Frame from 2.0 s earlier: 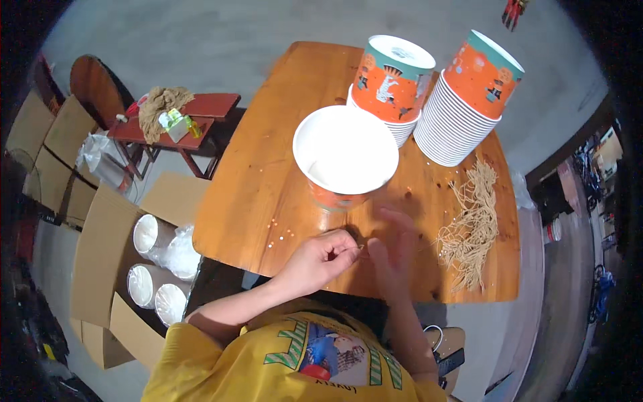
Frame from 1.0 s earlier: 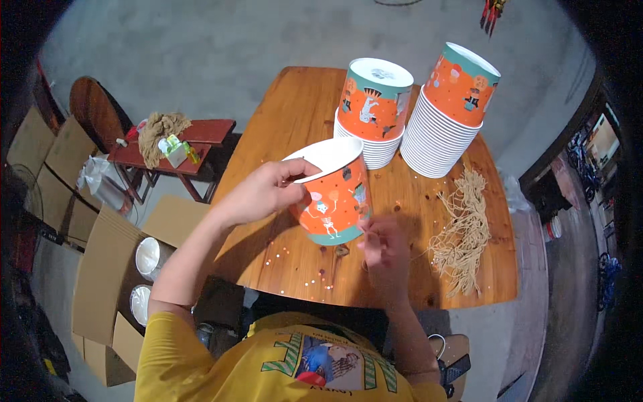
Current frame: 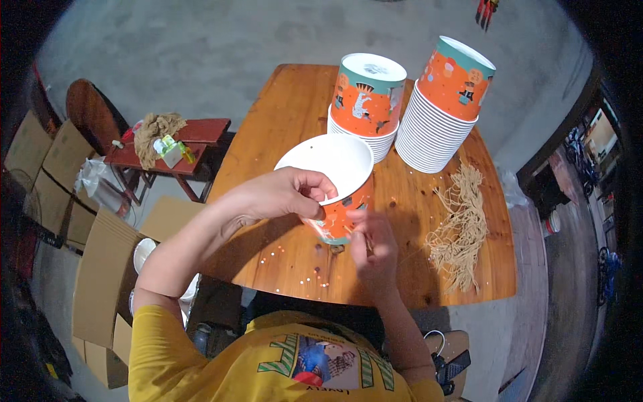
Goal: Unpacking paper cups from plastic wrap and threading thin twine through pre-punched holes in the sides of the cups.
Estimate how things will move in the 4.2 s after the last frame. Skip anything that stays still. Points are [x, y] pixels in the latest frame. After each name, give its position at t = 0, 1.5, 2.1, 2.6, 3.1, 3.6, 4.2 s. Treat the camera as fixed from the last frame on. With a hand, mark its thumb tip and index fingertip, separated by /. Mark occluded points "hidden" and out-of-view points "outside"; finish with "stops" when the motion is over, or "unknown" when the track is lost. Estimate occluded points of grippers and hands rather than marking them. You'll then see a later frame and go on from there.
orange printed paper cup: [330, 183] [332, 182] [328, 179] [338, 182] [340, 184] [345, 185] [347, 189]
strand of thin twine: [368, 244] [366, 227] [373, 219] [378, 220] [383, 214] [390, 207] [387, 231]
left hand: [318, 220]/[331, 207] [344, 220]/[358, 206] [358, 196]/[352, 201] [369, 198]/[374, 198] [387, 207]/[375, 211] [385, 209]/[383, 213] [384, 215]/[386, 214]
right hand: [353, 234]/[354, 226] [356, 215]/[365, 213] [377, 217]/[380, 216] [386, 211]/[388, 207] [387, 195]/[385, 185] [394, 210]/[400, 203] [381, 228]/[384, 228]

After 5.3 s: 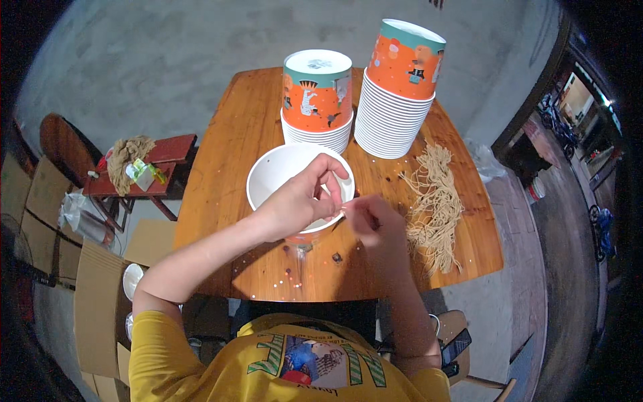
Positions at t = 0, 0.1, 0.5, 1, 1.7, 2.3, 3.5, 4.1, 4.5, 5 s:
left hand: [338, 211]/[341, 181] [339, 209]/[340, 182] [344, 208]/[346, 188] [339, 196]/[343, 193] [336, 208]/[335, 205] [336, 209]/[337, 207] [341, 207]/[344, 187] [342, 210]/[343, 189] [344, 213]/[346, 193] [338, 210]/[338, 207]

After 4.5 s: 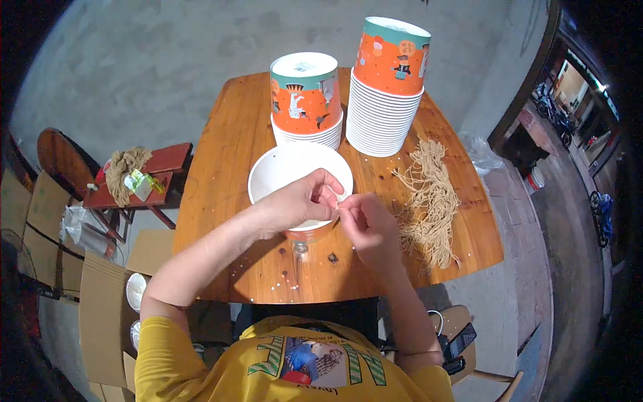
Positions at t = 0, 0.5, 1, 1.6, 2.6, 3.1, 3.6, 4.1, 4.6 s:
orange printed paper cup: [300, 186] [300, 186] [300, 186] [300, 186] [305, 182] [296, 186] [282, 186] [284, 183] [278, 185]
strand of thin twine: [339, 204] [344, 218] [345, 216] [336, 219] [346, 224] [322, 223] [287, 208] [281, 203] [285, 199]
left hand: [336, 214]/[338, 194] [330, 211]/[331, 208] [330, 207]/[327, 204] [329, 203]/[325, 201] [317, 209]/[313, 201] [287, 224]/[286, 217] [271, 227]/[272, 220] [283, 211]/[273, 209] [266, 218]/[263, 213]
right hand: [345, 212]/[347, 206] [349, 207]/[347, 210] [349, 211]/[349, 210] [344, 217]/[350, 213] [362, 234]/[364, 229] [347, 235]/[345, 223] [305, 201]/[303, 197] [286, 189]/[291, 189] [292, 183]/[298, 182]

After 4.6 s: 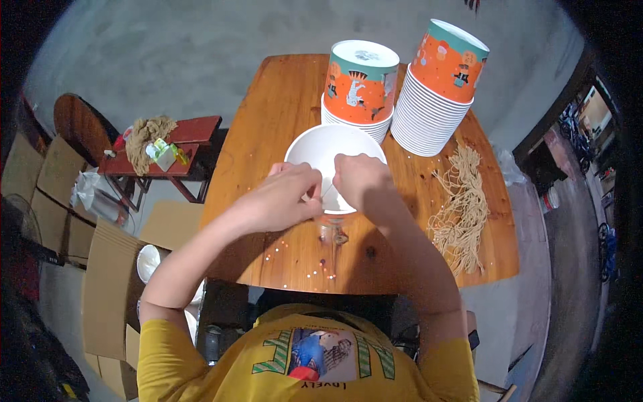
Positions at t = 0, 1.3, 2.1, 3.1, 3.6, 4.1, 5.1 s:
orange printed paper cup: [334, 173] [337, 190] stops
strand of thin twine: [331, 187] [344, 155] [391, 181] [395, 187] stops
left hand: [317, 205]/[313, 199] [289, 165]/[307, 153] [346, 234]/[351, 244] [373, 209]/[367, 204] [365, 209]/[366, 202] [364, 208]/[368, 201] [368, 209]/[370, 206]
right hand: [341, 171]/[346, 171] [361, 152]/[361, 157] [409, 153]/[398, 149] [392, 223]/[396, 222] [387, 227]/[395, 224] [382, 226]/[389, 223] [380, 222]/[386, 220]

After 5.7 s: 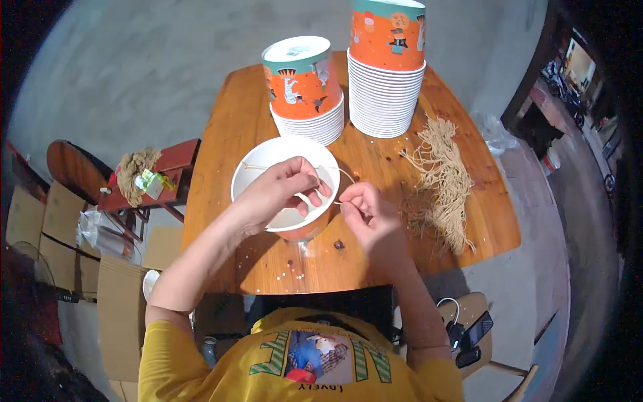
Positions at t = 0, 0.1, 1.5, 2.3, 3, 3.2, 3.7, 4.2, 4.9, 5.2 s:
orange printed paper cup: [286, 187] [288, 187] [289, 187] [285, 185] [283, 189] [292, 190] [296, 189] [312, 186] [292, 188] [290, 186]
strand of thin twine: [343, 172] [345, 173] [351, 184] [350, 183] [351, 188] [352, 189] [325, 175] [334, 177] [347, 179] [345, 178]
left hand: [316, 179]/[314, 183] [318, 179]/[319, 183] [316, 204]/[313, 199] [333, 212]/[328, 207] [345, 205]/[343, 200] [323, 201]/[318, 204] [293, 192]/[287, 190] [320, 220]/[338, 200] [316, 197]/[318, 190] [317, 205]/[320, 200]
right hand: [343, 207]/[347, 201] [344, 204]/[348, 198] [362, 210]/[362, 209] [351, 209]/[354, 213] [361, 199]/[360, 202] [370, 201]/[369, 201] [347, 207]/[348, 199] [358, 203]/[360, 176] [342, 210]/[342, 210] [338, 212]/[342, 210]

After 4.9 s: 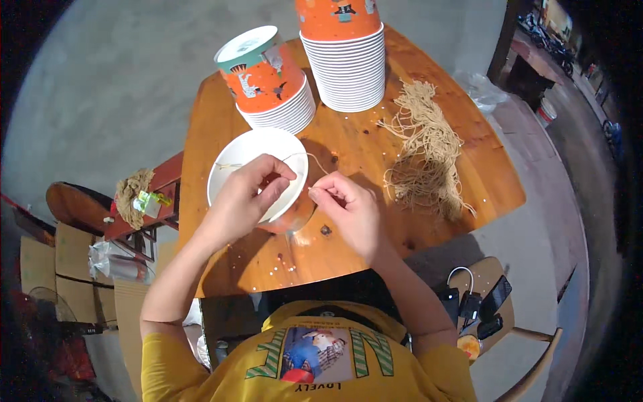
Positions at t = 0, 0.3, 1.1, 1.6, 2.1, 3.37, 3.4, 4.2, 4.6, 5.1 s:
strand of thin twine: [315, 161] [315, 160] [314, 158] [318, 161] [313, 183] [326, 170] [325, 170] [327, 167] [331, 166] [331, 163]
left hand: [285, 185]/[287, 178] [290, 194]/[294, 188] [297, 189]/[295, 188] [286, 166]/[290, 166] [308, 173]/[314, 174] [318, 175]/[322, 173] [318, 175]/[322, 174] [323, 171]/[323, 172] [327, 174]/[326, 175] [336, 192]/[337, 188]
right hand: [316, 194]/[317, 194] [312, 196]/[316, 194] [306, 194]/[318, 187] [325, 195]/[330, 191] [319, 196]/[325, 190] [338, 187]/[339, 174] [339, 186]/[340, 173] [343, 179]/[338, 169] [349, 178]/[347, 170] [340, 166]/[344, 166]

